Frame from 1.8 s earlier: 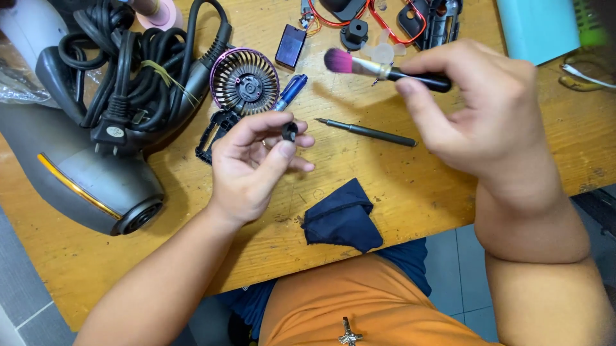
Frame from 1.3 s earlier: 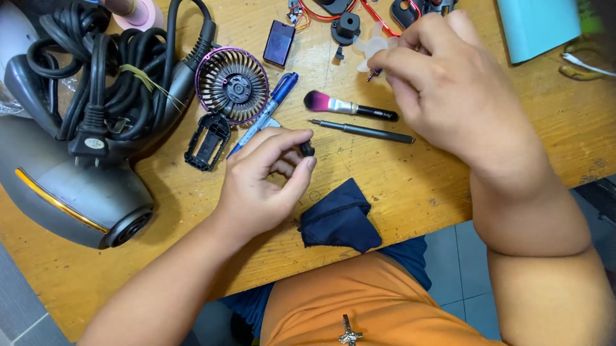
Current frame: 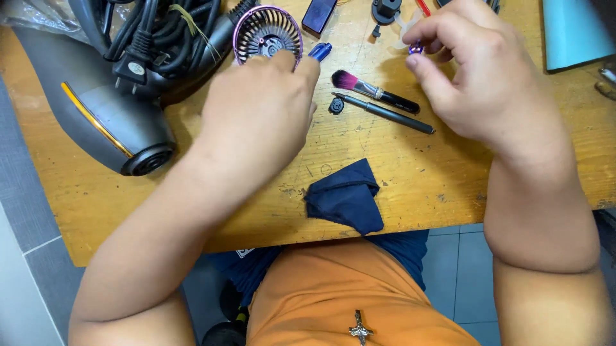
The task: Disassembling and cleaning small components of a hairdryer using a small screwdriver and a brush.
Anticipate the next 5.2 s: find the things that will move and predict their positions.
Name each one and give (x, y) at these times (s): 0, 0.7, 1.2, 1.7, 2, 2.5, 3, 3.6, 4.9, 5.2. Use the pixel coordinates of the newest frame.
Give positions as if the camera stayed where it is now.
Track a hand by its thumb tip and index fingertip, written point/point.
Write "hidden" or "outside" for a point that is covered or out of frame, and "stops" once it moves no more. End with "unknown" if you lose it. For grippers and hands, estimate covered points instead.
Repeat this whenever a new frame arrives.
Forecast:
pink-bristled makeup brush: (374, 91) (367, 89) (390, 67) (365, 92) (352, 107) (360, 111) (356, 112) (363, 93) hidden (393, 77)
small purple motor rotor: (416, 48) (361, 134) (361, 134) (361, 134) (361, 134) (361, 134) (361, 134) (361, 134) (358, 129) (324, 99)
small silver motor housing: (308, 93) (323, 99) (317, 86) (313, 92) (317, 98) (319, 104) (320, 110) (315, 92) hidden (322, 134)
left hand: (290, 93)/(293, 92) (327, 113)/(329, 84) (317, 105)/(322, 68) (319, 109)/(324, 77) (317, 110)/(324, 85) (323, 116)/(329, 91) (320, 126)/(325, 98) (314, 113)/(320, 82) (348, 129)/(345, 122) (312, 102)/(312, 105)
right hand: (417, 55)/(410, 43) (371, 124)/(388, 120) (405, 68)/(410, 61) (378, 108)/(381, 95) (363, 126)/(365, 108) (372, 125)/(375, 108) (370, 117)/(374, 105) (380, 95)/(384, 89) unknown

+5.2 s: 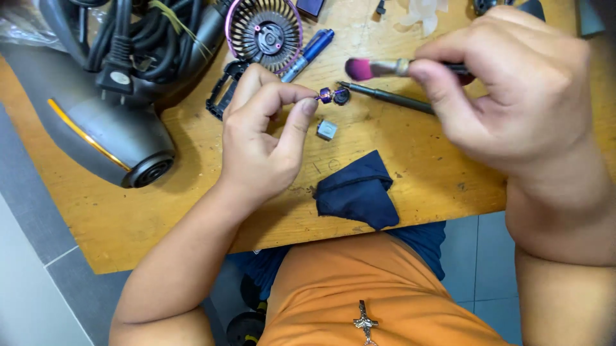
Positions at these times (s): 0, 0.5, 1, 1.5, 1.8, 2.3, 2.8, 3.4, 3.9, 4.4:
pink-bristled makeup brush: (401, 68) (296, 149) (288, 171) (318, 151) (325, 140) (403, 61) (372, 92) stops
small purple motor rotor: (325, 95) (311, 90) (304, 80) (314, 101) (308, 103) (298, 108) (281, 106) (298, 196) (341, 223) (337, 168)
dark navy cleaning cloth: (358, 191) (358, 191) (358, 191) (358, 191) (358, 191) (358, 191) (342, 208) (396, 150) (400, 132) (336, 182)
left hand: (312, 100)/(312, 102) (298, 93)/(310, 107) (303, 95)/(306, 102) (305, 100)/(305, 107) (303, 106)/(314, 105) (283, 102)/(289, 108) (267, 95)/(274, 94) (277, 183)/(288, 175) (336, 215)/(338, 211) (317, 170)/(319, 170)
right hand: (411, 60)/(422, 66) (378, 125)/(384, 110) (374, 132)/(381, 116) (390, 117)/(397, 99) (394, 102)/(398, 91) (427, 72)/(450, 62) (341, 189)/(340, 182) (488, 111)/(454, 105) (451, 98)/(423, 93) (347, 163)/(348, 151)

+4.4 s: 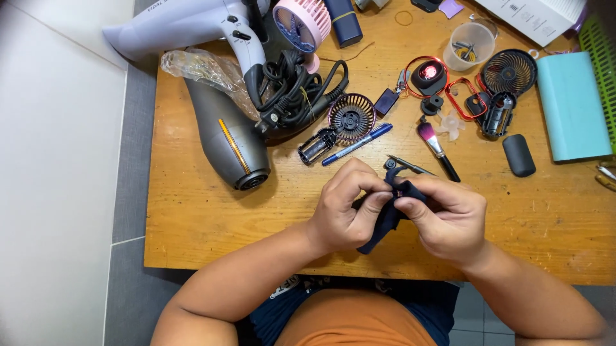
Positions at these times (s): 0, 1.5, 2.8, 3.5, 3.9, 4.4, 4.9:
dark navy cleaning cloth: (388, 210) (391, 205) (395, 209) (385, 206) (386, 197) (389, 192) (386, 202)
left hand: (387, 190)/(388, 191) (386, 192)/(386, 191) (391, 203)/(391, 186) (386, 190)/(390, 181) (384, 185)/(386, 188) (379, 182)/(382, 185) (375, 181)/(376, 189)
right hand: (398, 199)/(400, 191) (405, 201)/(416, 187) (402, 210)/(402, 193) (399, 198)/(407, 185) (399, 193)/(403, 179) (404, 190)/(407, 181) (407, 183)/(407, 188)

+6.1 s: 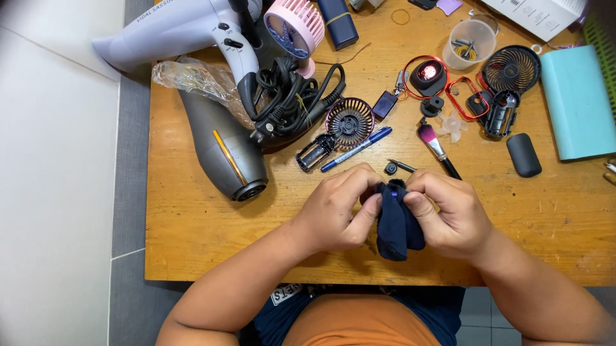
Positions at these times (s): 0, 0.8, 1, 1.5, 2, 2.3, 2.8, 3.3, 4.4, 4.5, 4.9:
dark navy cleaning cloth: (396, 220) (386, 209) (386, 200) (390, 202) (391, 218) (388, 196) (388, 192) (389, 199) (394, 210) (394, 211) (393, 206)
left hand: (381, 193)/(381, 194) (368, 193)/(377, 200) (368, 192)/(382, 194) (373, 193)/(378, 203) (374, 191)/(370, 205) (373, 189)/(374, 197) (373, 183)/(376, 192) (385, 190)/(394, 192) (391, 204)/(393, 190) (388, 198)/(393, 192) (388, 194)/(388, 187)
right hand: (408, 188)/(403, 207) (401, 200)/(397, 191) (401, 191)/(399, 194) (406, 189)/(405, 191) (409, 183)/(408, 195) (410, 187)/(404, 194) (407, 187)/(404, 189) (403, 188)/(402, 191) (406, 193)/(404, 196) (404, 194)/(405, 197) (406, 193)/(403, 192)

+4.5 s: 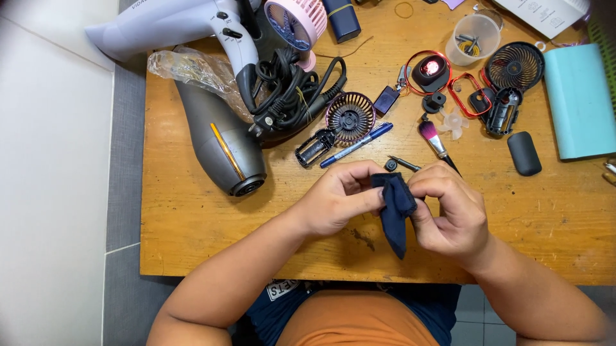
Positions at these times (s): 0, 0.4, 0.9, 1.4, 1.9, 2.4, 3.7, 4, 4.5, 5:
left hand: (389, 196)/(393, 189) (388, 192)/(388, 184) (390, 193)/(397, 177) (385, 189)/(391, 175) (392, 204)/(391, 188) (383, 185)/(377, 206) (392, 200)/(394, 184) (393, 204)/(395, 188) (394, 202)/(392, 183) (388, 189)/(388, 180)
right hand: (405, 191)/(406, 195) (407, 191)/(404, 189) (403, 186)/(403, 187) (414, 184)/(407, 187) (419, 184)/(414, 186) (408, 191)/(403, 187) (411, 190)/(405, 185) (411, 191)/(405, 186) (413, 193)/(410, 189) (405, 187)/(406, 183)

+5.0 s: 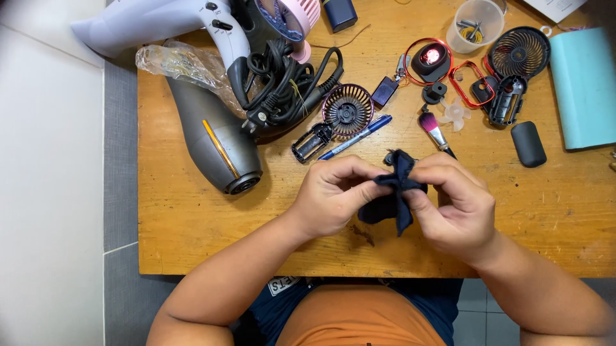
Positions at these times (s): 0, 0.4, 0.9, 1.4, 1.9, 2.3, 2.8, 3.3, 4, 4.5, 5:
pink-bristled makeup brush: (439, 137) (439, 137) (439, 137) (439, 137) (439, 137) (439, 137) (439, 137) (439, 137) (439, 137) (443, 150) (408, 175)
small purple motor rotor: hidden hidden hidden (400, 190) (396, 181) (399, 180) (403, 178) (398, 189) (376, 158) stops
dark navy cleaning cloth: (395, 192) (394, 189) (388, 194) (397, 198) (389, 191) (385, 193) (393, 189) (401, 195) (485, 226) (475, 239) (475, 239)
left hand: (388, 185)/(388, 175) (382, 178)/(389, 172) (377, 181)/(376, 186) (387, 191)/(386, 189) (374, 177)/(378, 179) (370, 179)/(372, 182) (372, 181)/(375, 181) (387, 199)/(388, 177) (362, 160)/(363, 161) (364, 156)/(367, 163) (363, 156)/(362, 170)
right hand: (406, 182)/(407, 177) (403, 183)/(407, 179) (399, 189)/(403, 188) (405, 190)/(408, 198) (414, 177)/(404, 175) (402, 186)/(400, 182) (419, 176)/(419, 181) (416, 193)/(419, 191) (502, 185)/(490, 168) (454, 169)/(459, 152) (417, 202)/(420, 182)

